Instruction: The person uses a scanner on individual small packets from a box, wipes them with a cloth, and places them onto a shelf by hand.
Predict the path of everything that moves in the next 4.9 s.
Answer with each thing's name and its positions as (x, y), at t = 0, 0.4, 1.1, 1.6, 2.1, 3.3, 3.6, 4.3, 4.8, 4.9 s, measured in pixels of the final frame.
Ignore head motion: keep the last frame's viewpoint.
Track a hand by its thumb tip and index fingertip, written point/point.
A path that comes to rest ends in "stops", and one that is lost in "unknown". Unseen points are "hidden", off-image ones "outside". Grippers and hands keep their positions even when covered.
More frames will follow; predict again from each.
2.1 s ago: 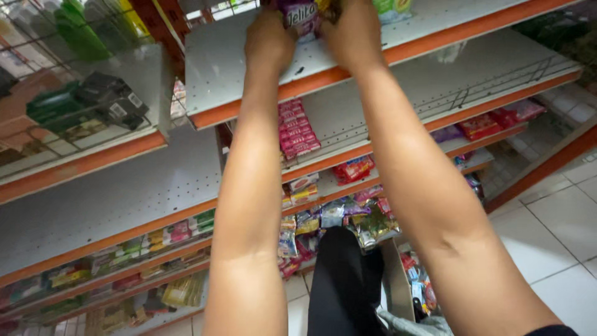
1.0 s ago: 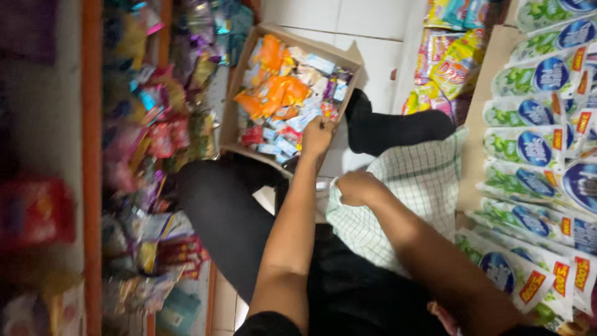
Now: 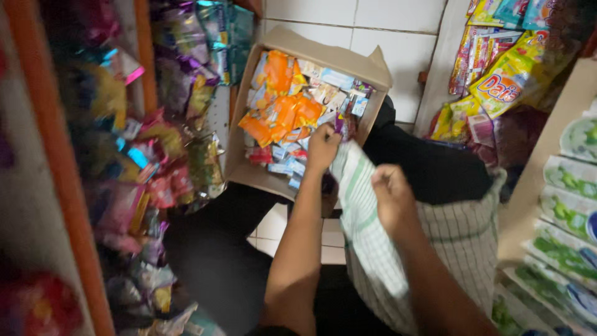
purple Jelita packet: (340, 126) (323, 153) (277, 222) (268, 226) (260, 230) (243, 191) (227, 197) (216, 205) (222, 202) (221, 204)
green and white checked cloth: (415, 238) (381, 297) (370, 295) (358, 310) (368, 274) (392, 270) stops
black handheld barcode scanner: hidden hidden hidden hidden hidden (284, 181) (282, 166) (262, 206) (264, 196) (267, 198)
left hand: (336, 135)/(332, 137) (266, 216)/(267, 209) (254, 216)/(255, 214) (216, 230)/(247, 209) (252, 220)/(262, 207) (220, 198)/(238, 184) (225, 200)/(226, 186) (211, 205)/(213, 196) (222, 203)/(224, 194) (222, 204)/(224, 193)
right hand: (376, 177)/(374, 176) (269, 235)/(259, 212) (279, 192)/(294, 201) (242, 264)/(235, 233) (257, 206)/(265, 197) (279, 182)/(290, 175) (286, 153)/(296, 139) (287, 238)/(273, 204) (284, 226)/(276, 203) (286, 228)/(275, 206)

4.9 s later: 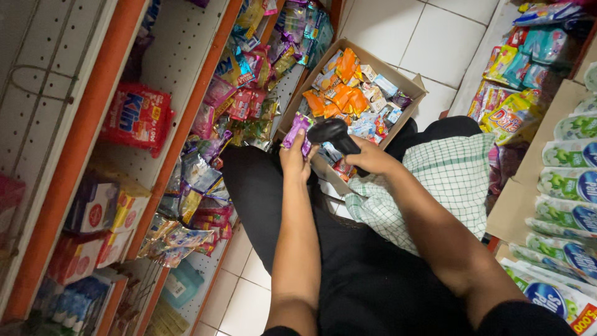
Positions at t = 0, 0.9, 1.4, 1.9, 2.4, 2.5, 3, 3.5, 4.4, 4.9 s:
purple Jelita packet: (298, 133) (307, 134) (289, 150) (218, 198) hidden hidden outside hidden hidden hidden
green and white checked cloth: (438, 182) (438, 182) (438, 182) (438, 182) (438, 182) (438, 182) (438, 182) (433, 190) (470, 146) (476, 142)
black handheld barcode scanner: (336, 135) (344, 165) hidden hidden hidden hidden hidden (350, 155) stops
left hand: (302, 131)/(302, 127) (289, 134)/(301, 130) (293, 147)/(297, 144) (212, 206)/(209, 183) unknown
right hand: (345, 161)/(338, 145) (334, 152)/(333, 148) (300, 155)/(303, 152) (234, 190)/(221, 165) unknown

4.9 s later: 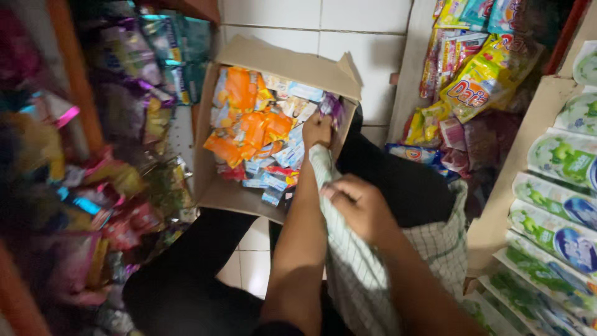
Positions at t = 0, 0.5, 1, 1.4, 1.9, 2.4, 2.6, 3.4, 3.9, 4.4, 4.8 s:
purple Jelita packet: (330, 106) (305, 162) (259, 261) (253, 240) (233, 248) (253, 262) (270, 264) (202, 252) (219, 230) (181, 275) (184, 256)
green and white checked cloth: (401, 252) outside outside outside outside outside outside outside outside stops
black handheld barcode scanner: (282, 195) (282, 195) (282, 195) (282, 195) (282, 195) (282, 195) (282, 195) (282, 195) (286, 195) (272, 177) (220, 190)
left hand: (326, 117)/(328, 121) (242, 244)/(249, 238) (243, 278)/(247, 276) (242, 244)/(246, 245) (200, 248)/(217, 225) (232, 248)/(254, 233) (271, 269)/(280, 252) (173, 261)/(183, 247) (181, 244)/(187, 225) (133, 271)/(175, 255) (156, 261)/(171, 230)
right hand: (332, 196)/(327, 194) (229, 284)/(213, 253) (237, 222)/(258, 223) (248, 238)/(269, 231) (216, 303)/(210, 282) (218, 268)/(226, 250) (249, 214)/(267, 223) (289, 215)/(297, 205) (270, 200)/(278, 187) (261, 178)/(275, 175) (244, 252)/(234, 225)

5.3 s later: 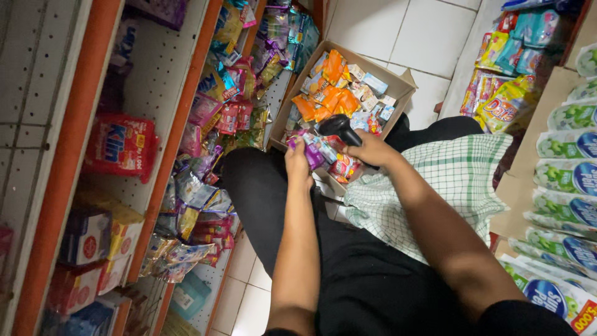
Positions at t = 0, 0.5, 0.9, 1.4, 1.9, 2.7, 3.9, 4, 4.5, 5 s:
purple Jelita packet: (309, 151) (300, 157) (307, 150) (176, 165) outside outside hidden hidden hidden hidden
orange Jelita packet: hidden hidden hidden hidden hidden hidden (313, 88) (313, 88) (308, 93) (320, 120)
green and white checked cloth: (438, 191) (438, 191) (438, 191) (438, 191) (438, 191) (438, 191) (444, 144) (442, 139) (430, 140) (409, 172)
black handheld barcode scanner: (342, 132) (340, 168) (350, 156) stops
left hand: (298, 136)/(305, 131) (278, 148)/(284, 139) (295, 155)/(295, 155) (157, 211)/(151, 211) unknown
right hand: (347, 154)/(348, 143) (344, 175)/(343, 168) (319, 148)/(315, 149) (200, 147)/(201, 148) unknown

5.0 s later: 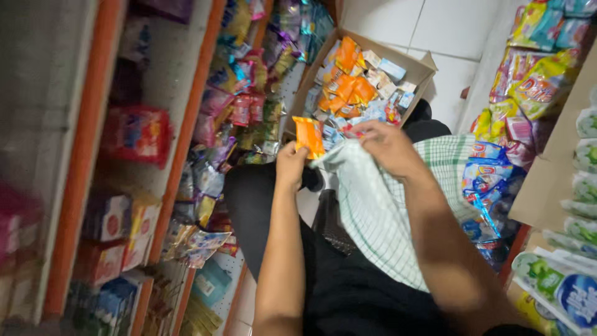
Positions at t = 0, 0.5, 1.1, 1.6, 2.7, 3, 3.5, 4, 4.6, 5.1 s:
orange Jelita packet: (309, 136) (350, 183) (363, 171) (323, 176) (336, 184) (309, 168) (301, 168) (307, 172) stops
green and white checked cloth: (392, 205) (451, 222) (450, 214) (432, 219) (438, 216) (449, 211) (448, 215) stops
black handheld barcode scanner: (352, 157) (352, 157) (352, 157) (352, 157) (352, 157) (352, 157) (352, 157) (355, 164) (354, 144) (332, 164)
left hand: (306, 148)/(308, 146) (341, 182)/(348, 174) (344, 172)/(340, 171) (316, 162)/(342, 160) (325, 161)/(339, 166) (297, 158)/(310, 154) (296, 159)/(299, 151) (292, 161)/(308, 156) (297, 156)/(311, 146) (294, 156)/(308, 149)
right hand: (362, 147)/(352, 134) (367, 172)/(371, 158) (373, 157)/(377, 145) (340, 187)/(337, 169) (350, 168)/(350, 172) (346, 197)/(349, 187) (352, 132)/(358, 134) (354, 154)/(359, 157) (366, 181)/(358, 167) (346, 191)/(339, 176)

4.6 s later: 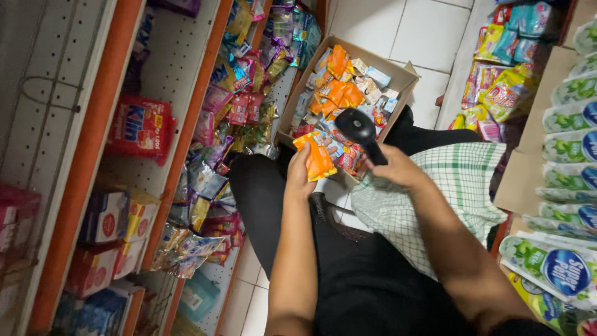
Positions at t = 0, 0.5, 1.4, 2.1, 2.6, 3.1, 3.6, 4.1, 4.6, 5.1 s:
orange Jelita packet: (315, 156) (314, 157) (312, 162) (268, 219) outside outside outside hidden hidden hidden
black handheld barcode scanner: (360, 132) (340, 151) hidden hidden hidden hidden hidden hidden hidden (345, 146)
left hand: (306, 143)/(318, 136) (303, 144)/(315, 138) (295, 161)/(298, 154) (255, 246)/(250, 246) outside unknown
right hand: (370, 166)/(362, 153) (353, 174)/(345, 163) (337, 156)/(330, 161) (278, 205)/(276, 202) outside outside outside unknown

